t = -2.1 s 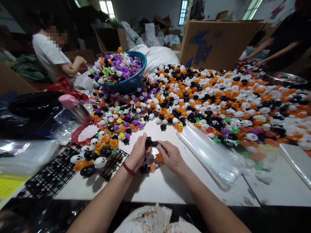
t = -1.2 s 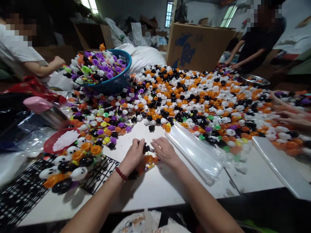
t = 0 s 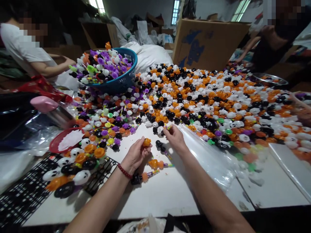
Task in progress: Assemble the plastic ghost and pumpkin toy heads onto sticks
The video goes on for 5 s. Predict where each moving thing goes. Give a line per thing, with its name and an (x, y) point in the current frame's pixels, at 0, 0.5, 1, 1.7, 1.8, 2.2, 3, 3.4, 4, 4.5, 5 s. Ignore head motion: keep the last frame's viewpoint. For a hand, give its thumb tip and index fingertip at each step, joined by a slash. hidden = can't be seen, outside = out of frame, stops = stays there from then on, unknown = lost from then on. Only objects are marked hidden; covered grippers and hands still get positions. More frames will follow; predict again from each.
orange pumpkin head: (147, 142) (151, 147) (153, 151) (155, 156) (157, 150) hidden hidden hidden (173, 148) stops
stick with black collar: (162, 131) (159, 144) (159, 153) (162, 156) (165, 150) hidden hidden hidden (181, 148) stops
white ghost head: hidden hidden hidden hidden hidden hidden (131, 154) outside hidden hidden hidden
stick with yellow collar: (169, 131) (169, 131) (169, 131) (169, 131) (169, 131) (169, 131) (170, 141) (172, 153) (176, 171) (180, 190) (182, 174)
left hand: (146, 136)/(147, 142) (151, 140)/(152, 147) unknown
right hand: (164, 129)/(165, 131) (160, 144)/(163, 144) (156, 153)/(158, 153) (159, 155)/(160, 156) (168, 150)/(167, 152) (174, 135)/(172, 134) (170, 144)/(169, 148) unknown

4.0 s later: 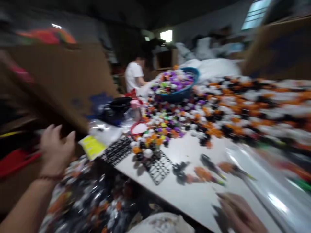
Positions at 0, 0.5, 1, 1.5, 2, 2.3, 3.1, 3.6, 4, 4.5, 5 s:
stick with yellow collar: (233, 185) (234, 205) (238, 189) (229, 179) (223, 183) (222, 181) hidden hidden (242, 181) stops
black toy head: hidden (208, 140) (213, 143) (217, 167) (215, 180) (218, 175) (231, 172) stops
black toy head: hidden hidden hidden hidden hidden hidden (197, 145) (200, 158) (204, 169) (206, 174) (229, 159)
stick with orange collar: hidden hidden hidden hidden hidden (232, 144) (227, 157) (223, 166) (217, 173) (214, 176) (239, 165)
left hand: (79, 133)/(69, 124) (207, 145)/(203, 145) (214, 144)/(213, 144) (220, 163)/(216, 167) (219, 169)/(216, 179) (223, 166)/(218, 174) (205, 141)/(203, 142) (213, 162)/(210, 159) (209, 159)/(209, 170) (212, 162)/(207, 175) (208, 145)/(206, 146)

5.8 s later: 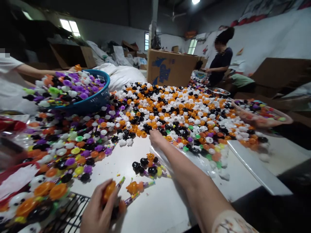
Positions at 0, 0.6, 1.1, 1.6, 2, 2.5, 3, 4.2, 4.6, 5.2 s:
orange pumpkin head: (109, 190) (99, 201) (114, 208) (123, 205) (126, 204) (135, 170) (133, 182) stops
purple stick with black collar: (148, 129) (132, 149) (134, 186) (136, 192) (135, 198) (145, 170) (141, 180) hidden hidden hidden
white ghost head: hidden hidden hidden hidden hidden hidden (119, 144) (127, 179) (130, 187) (111, 201)
stick with pale yellow collar: hidden hidden hidden hidden hidden hidden hidden (134, 181) (134, 186) (122, 201)
left hand: (117, 192)/(114, 182) (103, 188)/(111, 188) (115, 190)/(121, 198) (122, 189)/(125, 202) (126, 188)/(128, 201) (124, 159)/(125, 163) (124, 152)/(123, 150) (125, 172)/(127, 181) (128, 175)/(130, 185) (108, 201)/(114, 193)
right hand: (151, 136)/(151, 134) (133, 153)/(131, 153) (133, 198)/(129, 194) (132, 204)/(130, 211) (131, 205)/(129, 213) (143, 173)/(141, 176) (162, 136)/(164, 138) (138, 181)/(136, 178) (136, 186)/(134, 187) (128, 209)/(123, 202)

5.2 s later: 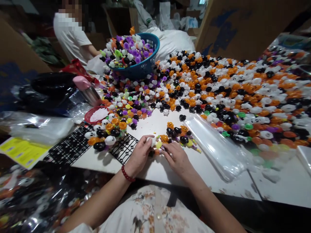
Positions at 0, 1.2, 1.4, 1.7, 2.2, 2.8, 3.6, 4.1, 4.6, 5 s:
white ghost head: (153, 141) (119, 154) (125, 153) (123, 154) (121, 148) (121, 153) (117, 150) (115, 150) stops
stick with pale yellow collar: (159, 145) (126, 159) (127, 158) (125, 159) (123, 153) (124, 159) (120, 156) hidden hidden hidden
black toy on black-collared stick: hidden (144, 149) (144, 149) (144, 149) (144, 149) (144, 149) (144, 149) (144, 149) (148, 146) (138, 140)
left hand: (152, 139)/(154, 138) (118, 168)/(122, 158) (121, 166)/(125, 157) (120, 166)/(122, 156) (120, 166)/(120, 157) (121, 166)/(119, 157) (115, 162)/(119, 156) (118, 159)/(119, 155) (121, 154)/(121, 155) (121, 154)/(122, 155)
right hand: (163, 151)/(160, 146) (128, 163)/(126, 165) (127, 161)/(126, 163) (122, 161)/(121, 161) (119, 158)/(119, 158) (118, 158)/(120, 154) (118, 155)/(118, 155) (118, 157)/(116, 156) (156, 146)/(153, 142) (142, 148)/(142, 148)

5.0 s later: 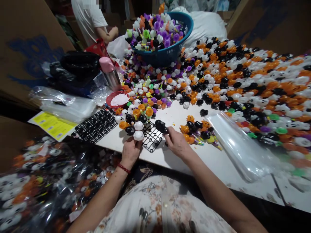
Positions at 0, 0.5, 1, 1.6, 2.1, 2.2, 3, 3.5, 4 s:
black toy on black-collared stick: (161, 127) (150, 133) hidden hidden hidden hidden hidden hidden hidden
black toy on orange-collared stick: hidden hidden hidden (172, 143) (157, 138) (153, 137) (152, 125) (155, 123) (148, 126)
left hand: (142, 139)/(141, 140) (137, 144)/(130, 137) (144, 138)/(146, 123) (142, 133)/(147, 124) (141, 134)/(146, 125) stops
right hand: (165, 135)/(164, 136) (155, 134)/(157, 136) (144, 130)/(139, 126) (184, 146)/(180, 144) (166, 141)/(164, 141) (161, 140)/(160, 140) (151, 137)/(150, 141) (147, 133)/(148, 131) (144, 134)/(143, 132)

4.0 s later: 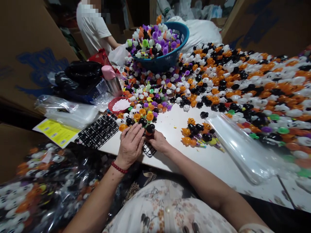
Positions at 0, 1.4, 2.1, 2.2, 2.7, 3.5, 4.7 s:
orange pumpkin head: (186, 132) (186, 132) (186, 132) (186, 132) (186, 132) (161, 123) hidden
purple stick with black collar: hidden hidden hidden hidden (197, 135) (163, 131) hidden
orange pumpkin toy on stick: (189, 142) hidden (154, 132) (152, 132) hidden hidden hidden
left hand: (143, 139)/(147, 129) (148, 135)/(150, 130) (148, 135)/(152, 129) (148, 135)/(152, 128) (148, 134)/(155, 124) (149, 134)/(154, 125) (153, 134)/(159, 123)
right hand: (147, 138)/(145, 136) (177, 141)/(174, 137) (161, 130)/(159, 131) (155, 129)/(153, 129) (153, 130)/(149, 125) (157, 134)/(158, 133) (190, 136)/(189, 134)

